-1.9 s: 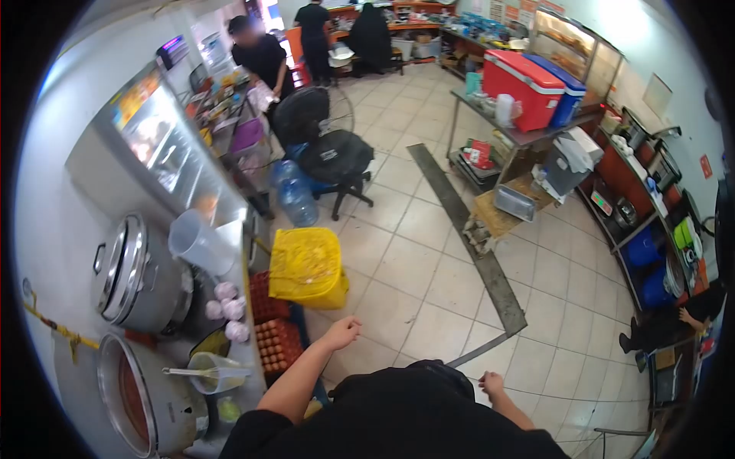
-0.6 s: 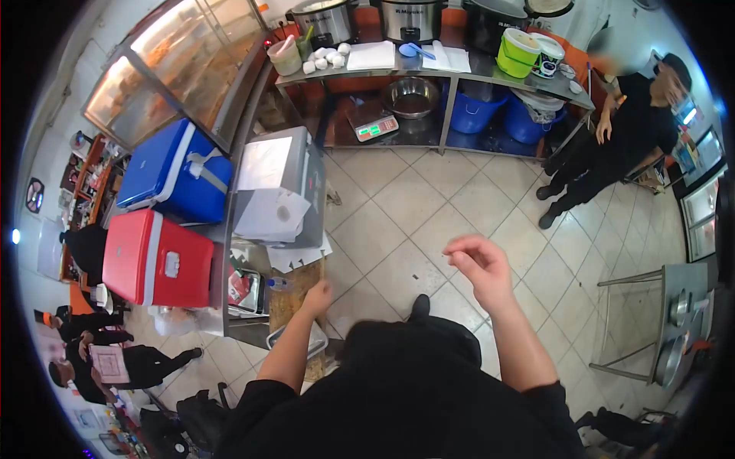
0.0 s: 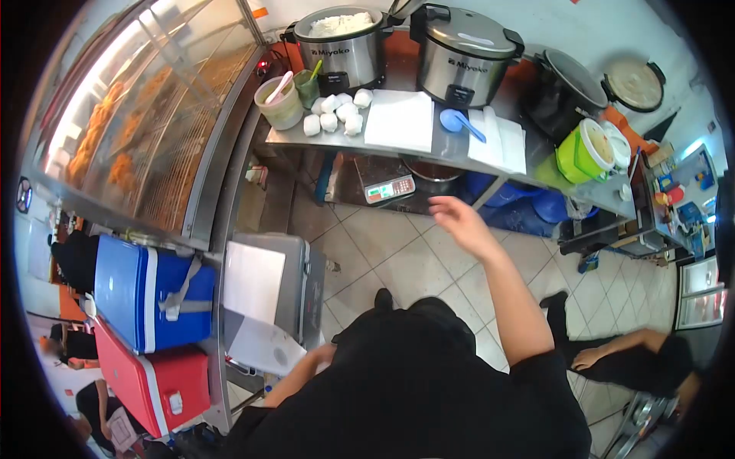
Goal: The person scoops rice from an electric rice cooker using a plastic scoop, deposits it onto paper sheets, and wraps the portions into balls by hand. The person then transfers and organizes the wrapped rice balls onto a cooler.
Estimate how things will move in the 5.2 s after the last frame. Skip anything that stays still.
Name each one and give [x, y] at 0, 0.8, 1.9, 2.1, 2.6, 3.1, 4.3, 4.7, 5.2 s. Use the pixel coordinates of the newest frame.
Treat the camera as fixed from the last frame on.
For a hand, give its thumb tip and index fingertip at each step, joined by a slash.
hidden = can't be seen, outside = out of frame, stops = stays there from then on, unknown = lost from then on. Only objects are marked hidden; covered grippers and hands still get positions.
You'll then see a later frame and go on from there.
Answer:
blue plastic scoop: [456, 122] [432, 101] [327, 39] [314, 46] [318, 31] [404, 52] [452, 110] stops
portion of white rice: hidden hidden hidden hidden [308, 23] [400, 43] [413, 45] [413, 45] [411, 69]
left hand: [341, 345]/[339, 347] [380, 104]/[384, 103] [295, 61]/[302, 49] [295, 60]/[302, 48] [294, 55]/[300, 45] [347, 96]/[349, 102] [389, 127]/[386, 127] [389, 138]/[391, 135] [391, 128]/[383, 135]
right hand: [436, 214]/[432, 198] [437, 107]/[441, 91] [336, 36]/[337, 38] [323, 43]/[323, 46] [329, 23]/[327, 27] [400, 57]/[396, 63] [418, 134]/[417, 124] [432, 134]/[431, 130] [418, 127]/[423, 129]

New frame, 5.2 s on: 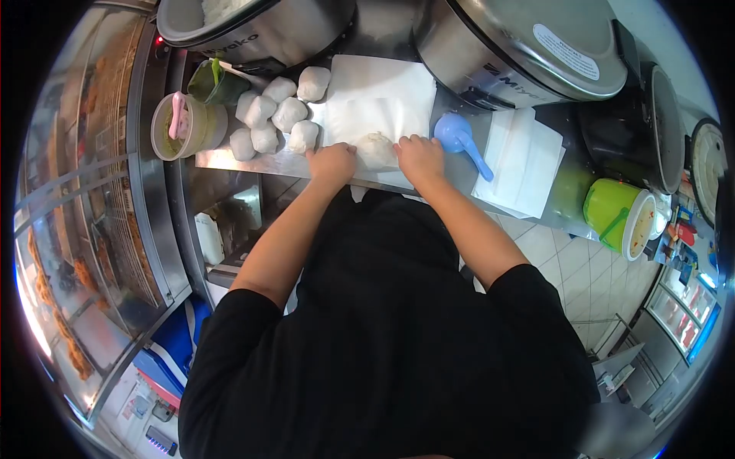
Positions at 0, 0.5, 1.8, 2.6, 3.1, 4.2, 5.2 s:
white paper wrapper: [377, 124] [376, 135] [375, 145] [393, 149] [381, 149] [300, 135] [299, 140]
portion of white rice: [376, 149] [364, 140] [366, 158] [405, 164] [435, 191] hidden hidden
left hand: [355, 147]/[343, 151] [344, 128]/[351, 111] [347, 136]/[345, 131] [403, 155]/[375, 150] [373, 133]/[381, 125] [281, 130]/[281, 126] [280, 194]/[285, 179]
right hand: [397, 146]/[405, 146] [398, 117]/[386, 101] [395, 133]/[395, 124] [388, 180]/[396, 164] [368, 169]/[387, 141] [697, 237]/[688, 219] unknown

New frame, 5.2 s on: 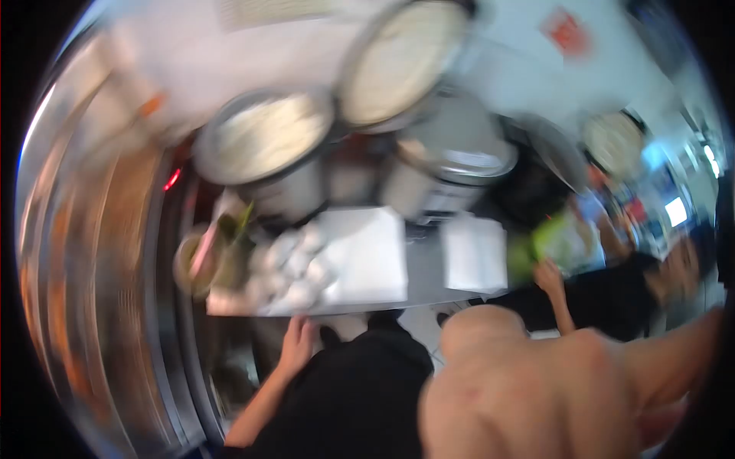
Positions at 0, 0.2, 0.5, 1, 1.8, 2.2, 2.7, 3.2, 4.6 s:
blue plastic scoop: [610, 210] [610, 210] [610, 210] [483, 267] [264, 118] [259, 133] [238, 162] [303, 139] hidden
portion of white rice: hidden hidden hidden hidden hidden hidden [247, 175] [313, 140] hidden
left hand: [308, 319]/[307, 310] [345, 315]/[347, 310] [387, 284]/[389, 281] [476, 268]/[482, 243] [221, 202]/[207, 180] [221, 203]/[218, 172] [220, 201]/[221, 175] [244, 221]/[248, 221] [356, 294]/[359, 276]

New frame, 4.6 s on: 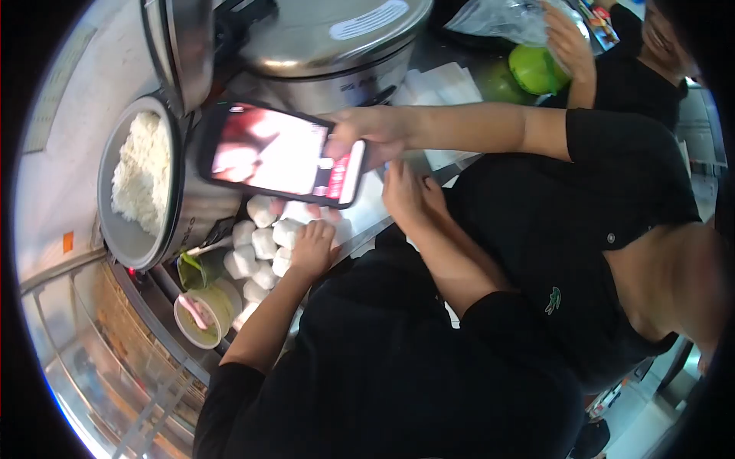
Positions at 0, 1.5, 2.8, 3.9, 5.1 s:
white paper wrapper: [358, 209] [358, 209] [319, 190] [347, 211] [350, 215]
portion of white rice: hidden [330, 188] [330, 188] [348, 208] [351, 214]
left hand: [340, 247]/[330, 228] [332, 233]/[326, 228] [326, 228]/[326, 227] [320, 210]/[314, 210] [324, 230]/[329, 225]
right hand: [389, 173]/[388, 148] [359, 213]/[353, 208] [363, 204]/[360, 201] [367, 192]/[373, 190] [378, 207]/[374, 207]

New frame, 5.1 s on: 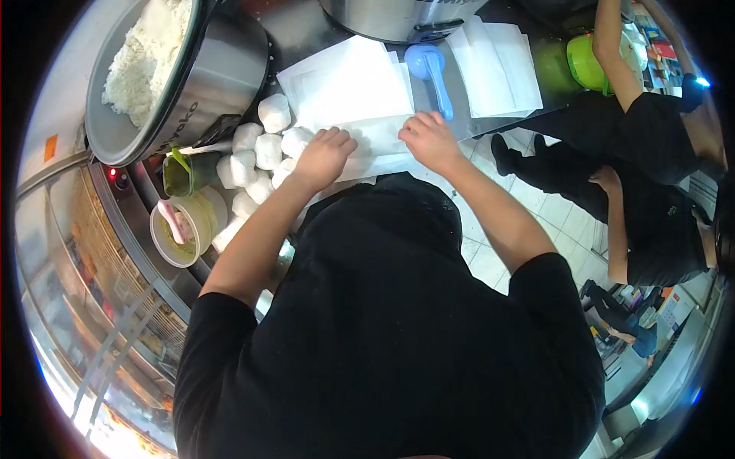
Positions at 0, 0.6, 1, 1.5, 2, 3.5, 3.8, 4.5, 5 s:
blue plastic scoop: [427, 67] [427, 67] [427, 67] [427, 67] [427, 67] [135, 25] [157, 46] [138, 128] [167, 41]
white paper wrapper: [377, 138] [373, 133] [372, 133] [383, 135] [384, 112] [234, 225] stops
portion of white rice: [377, 138] [373, 133] [372, 133] [382, 136] [381, 113] hidden hidden hidden hidden
portion of white rice: hidden hidden hidden hidden hidden hidden hidden [139, 139] [160, 39]
left hand: [342, 149]/[349, 143] [345, 142]/[346, 123] [351, 134]/[345, 127] [367, 144]/[365, 126] [379, 114]/[374, 109] [128, 201]/[121, 180] [134, 198]/[125, 165] [129, 201]/[124, 164] [148, 201]/[155, 200]
right hand: [410, 137]/[404, 136] [397, 136]/[396, 128] [395, 130]/[393, 116] [392, 168]/[393, 141] [406, 148]/[399, 112] [132, 26]/[129, 6] [151, 44]/[151, 34] [123, 112]/[129, 107] [152, 68]/[162, 70]

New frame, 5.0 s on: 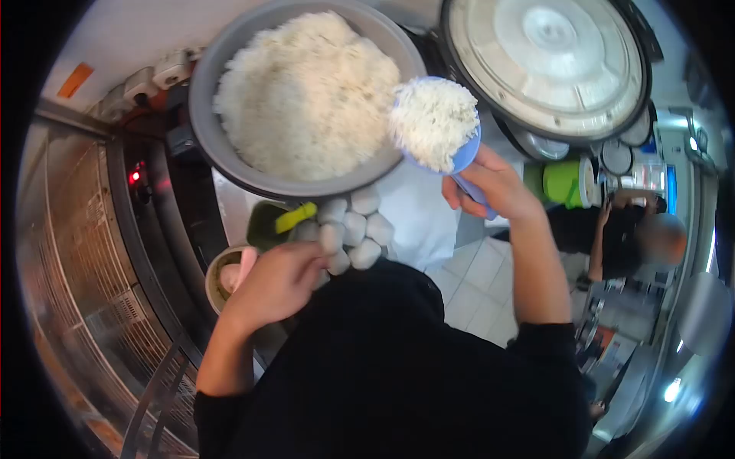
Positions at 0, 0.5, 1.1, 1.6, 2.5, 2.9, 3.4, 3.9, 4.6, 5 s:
blue plastic scoop: [441, 131] [511, 216] [434, 207] [478, 192] [488, 189] stops
portion of white rice: [433, 120] [514, 209] [465, 205] [430, 203] stops
left hand: [317, 256]/[320, 256] [411, 236]/[421, 220] [426, 254]/[425, 236] [428, 248]/[427, 237] [423, 245]/[426, 236] stops
right hand: [453, 158]/[434, 154] [511, 233]/[502, 233] [452, 220]/[443, 207] [480, 214]/[493, 198] [454, 210]/[451, 202] [442, 201]/[440, 198] [460, 198]/[454, 196] [443, 202]/[440, 197] [450, 202]/[447, 197] [446, 207]/[445, 201]

